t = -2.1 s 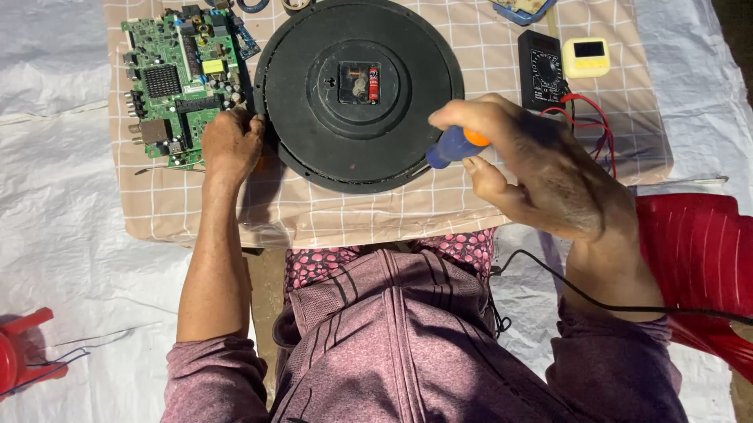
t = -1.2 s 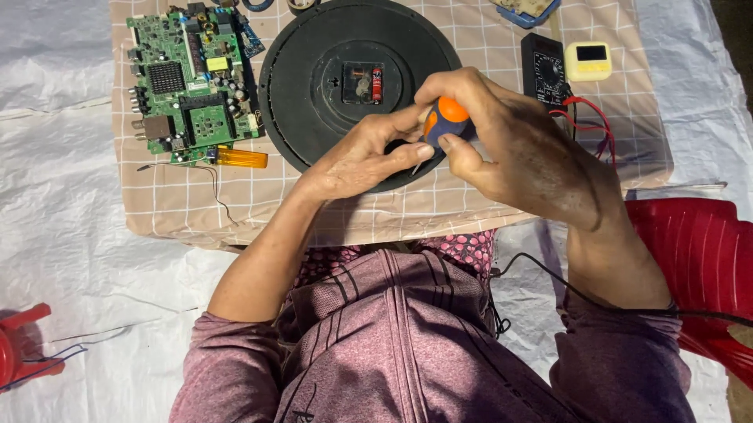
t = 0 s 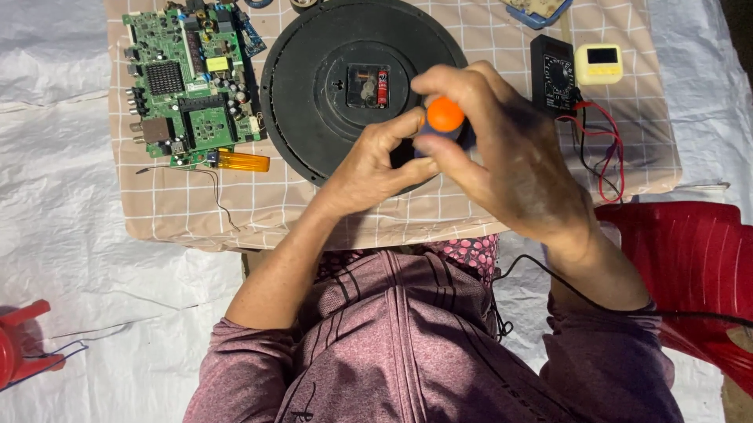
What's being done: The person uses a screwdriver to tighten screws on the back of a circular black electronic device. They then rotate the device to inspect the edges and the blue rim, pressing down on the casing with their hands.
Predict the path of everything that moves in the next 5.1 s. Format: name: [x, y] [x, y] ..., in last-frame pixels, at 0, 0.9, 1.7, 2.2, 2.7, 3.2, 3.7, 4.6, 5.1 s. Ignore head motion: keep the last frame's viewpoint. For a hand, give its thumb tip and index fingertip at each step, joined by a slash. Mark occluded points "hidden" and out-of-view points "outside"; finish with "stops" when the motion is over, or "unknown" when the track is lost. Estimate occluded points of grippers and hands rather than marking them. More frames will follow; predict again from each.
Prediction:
blue and orange screwdriver: [439, 126] [451, 124] [450, 120] [433, 118] [448, 117] [454, 123] [453, 113] [452, 116] [437, 127]
left hand: [440, 159]/[429, 152] [447, 150]/[451, 132] [450, 149]/[435, 133] [442, 142]/[426, 137] [438, 145]/[460, 125] [441, 143]/[456, 125] [445, 141]/[445, 125] [451, 150]/[446, 134] [444, 150]/[455, 114]
right hand: [423, 137]/[421, 84] [450, 119]/[435, 73] [437, 128]/[442, 77] [445, 129]/[434, 75] [454, 126]/[431, 67] [453, 135]/[425, 79] [429, 135]/[439, 67] [423, 126]/[465, 101] [446, 138]/[420, 114]

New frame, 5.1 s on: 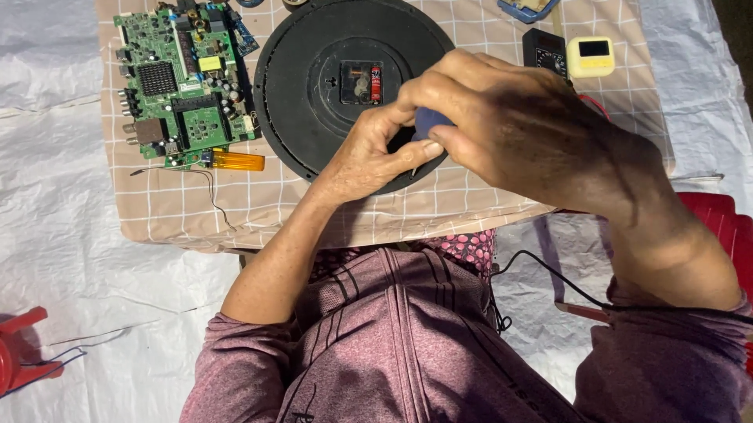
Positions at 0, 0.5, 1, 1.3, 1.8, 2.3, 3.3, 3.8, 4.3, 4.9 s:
blue and orange screwdriver: [431, 122] [435, 116] [441, 112] [535, 71] [527, 79] [488, 80] [449, 8] stops
left hand: [438, 145]/[448, 109] [437, 146]/[450, 126] [441, 139]/[442, 121] [373, 117]/[380, 112] [283, 168]/[287, 168] [302, 181]/[290, 167] [306, 177]/[295, 159] stops
right hand: [440, 133]/[412, 109] [407, 153]/[429, 82] [439, 128]/[432, 83] [534, 68]/[547, 37] [491, 116]/[521, 78] [488, 103]/[500, 70] outside outside outside [443, 11]/outside

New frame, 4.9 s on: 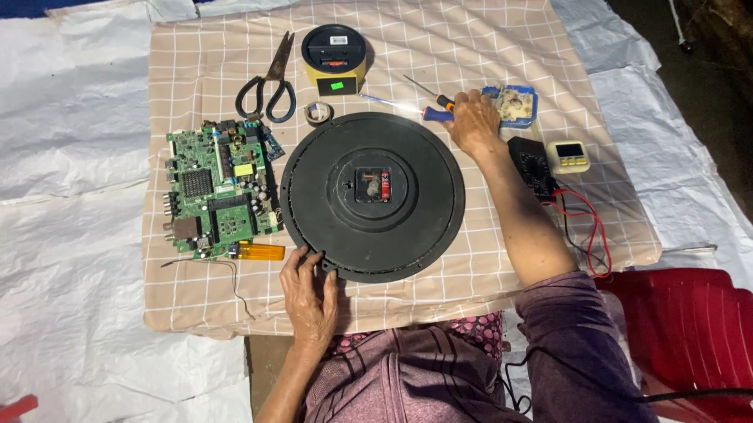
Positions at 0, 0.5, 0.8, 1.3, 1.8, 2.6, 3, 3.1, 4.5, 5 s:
round black wall clock: [373, 194] [373, 194] [373, 198] [376, 188] [378, 183] [378, 182] [381, 180] [380, 180] [376, 185] [376, 185]
slim black and orange screwdriver: [446, 102] [457, 111] [467, 102] [470, 172] [500, 183] [498, 181] [508, 182] [516, 181] [537, 189] [555, 196]
left hand: [329, 271]/[319, 255] [323, 263]/[301, 242] [323, 257]/[296, 234] [334, 230]/[299, 209] [329, 197]/[295, 178] [319, 182]/[295, 167] [315, 176]/[294, 165] [310, 174]/[289, 163] [435, 249]/[422, 236] [467, 235]/[459, 222]
right hand: [442, 123]/[460, 101] [452, 126]/[470, 115] [464, 115]/[479, 105] [463, 178]/[470, 175] [485, 187]/[484, 181] [480, 177]/[482, 168] [483, 181]/[484, 172] [488, 178]/[487, 170] [512, 169]/[501, 173] [511, 173]/[501, 175]

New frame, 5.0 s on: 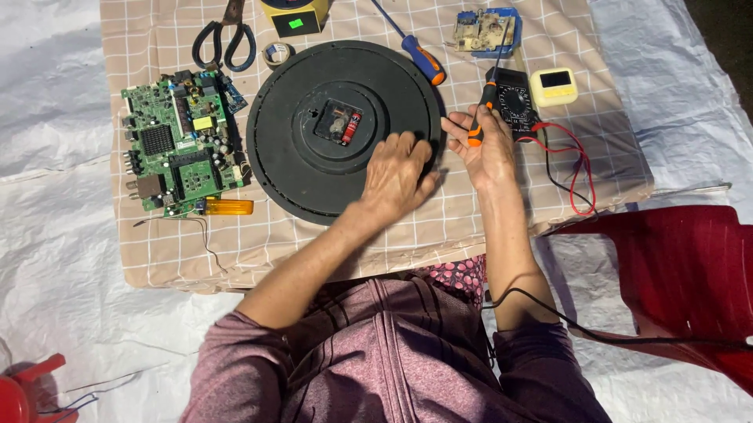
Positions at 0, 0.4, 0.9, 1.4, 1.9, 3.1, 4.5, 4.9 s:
blue and orange screwdriver: [422, 59] [422, 59] [422, 59] [422, 59] [426, 48] [307, 148] [314, 162] [313, 156]
slim black and orange screwdriver: [484, 110] [488, 102] [436, 101] [388, 78] [367, 89] stops
left hand: [433, 176]/[423, 163] [444, 148]/[436, 135] [303, 159]/[302, 159] [289, 210]/[296, 212] [308, 220]/[301, 216] [329, 227]/[314, 214] [345, 205]/[345, 194] [345, 199]/[339, 185]
right hand: [481, 107]/[472, 110] [480, 107]/[471, 109] [499, 115]/[502, 100] [437, 89]/[437, 68] [435, 70]/[455, 53] [329, 132]/[331, 117] [280, 171]/[275, 156] [271, 140]/[266, 123]

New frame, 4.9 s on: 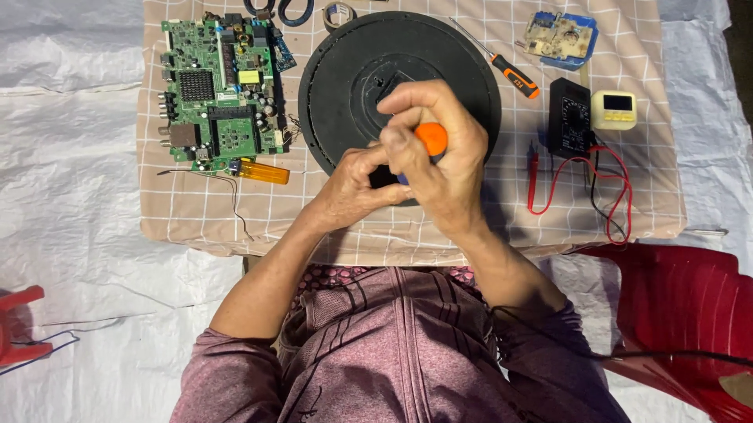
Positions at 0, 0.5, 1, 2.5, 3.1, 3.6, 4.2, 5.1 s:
blue and orange screwdriver: [421, 148] [427, 162] [423, 160] [404, 152] [414, 158] [416, 170] [422, 159] [410, 159]
left hand: [415, 192]/[411, 176] [417, 192]/[426, 168] [415, 183]/[416, 190] [414, 186]/[390, 196] [416, 183]/[423, 177] [418, 186]/[439, 153] [433, 191]/[418, 185] [420, 186]/[430, 174]
right hand: [392, 124]/[381, 102] [408, 148]/[379, 126] [395, 134]/[364, 125] [357, 138]/[337, 135] [407, 164]/[423, 136] [433, 173]/[412, 163] [386, 166]/[447, 140] [413, 171]/[423, 145]

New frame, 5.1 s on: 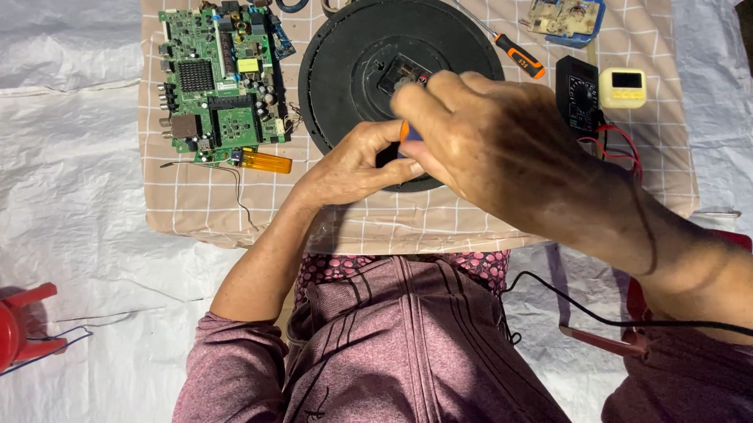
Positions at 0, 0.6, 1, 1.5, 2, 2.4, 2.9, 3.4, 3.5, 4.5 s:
left hand: [422, 165]/[432, 154] [425, 165]/[424, 160] [421, 169]/[432, 147] [425, 164]/[433, 141] [422, 164]/[424, 158] [419, 166]/[431, 147] [416, 172]/[429, 151] [423, 170]/[438, 151] [426, 169]/[428, 157] [413, 163]/[408, 159]
right hand: [415, 150]/[424, 121] [407, 164]/[439, 117] [407, 164]/[389, 139] [387, 157]/[434, 106] [403, 140]/[431, 121] [408, 135]/[427, 124] [413, 138]/[393, 140] [408, 174]/[418, 130] [395, 147]/[435, 116] [404, 160]/[405, 125]

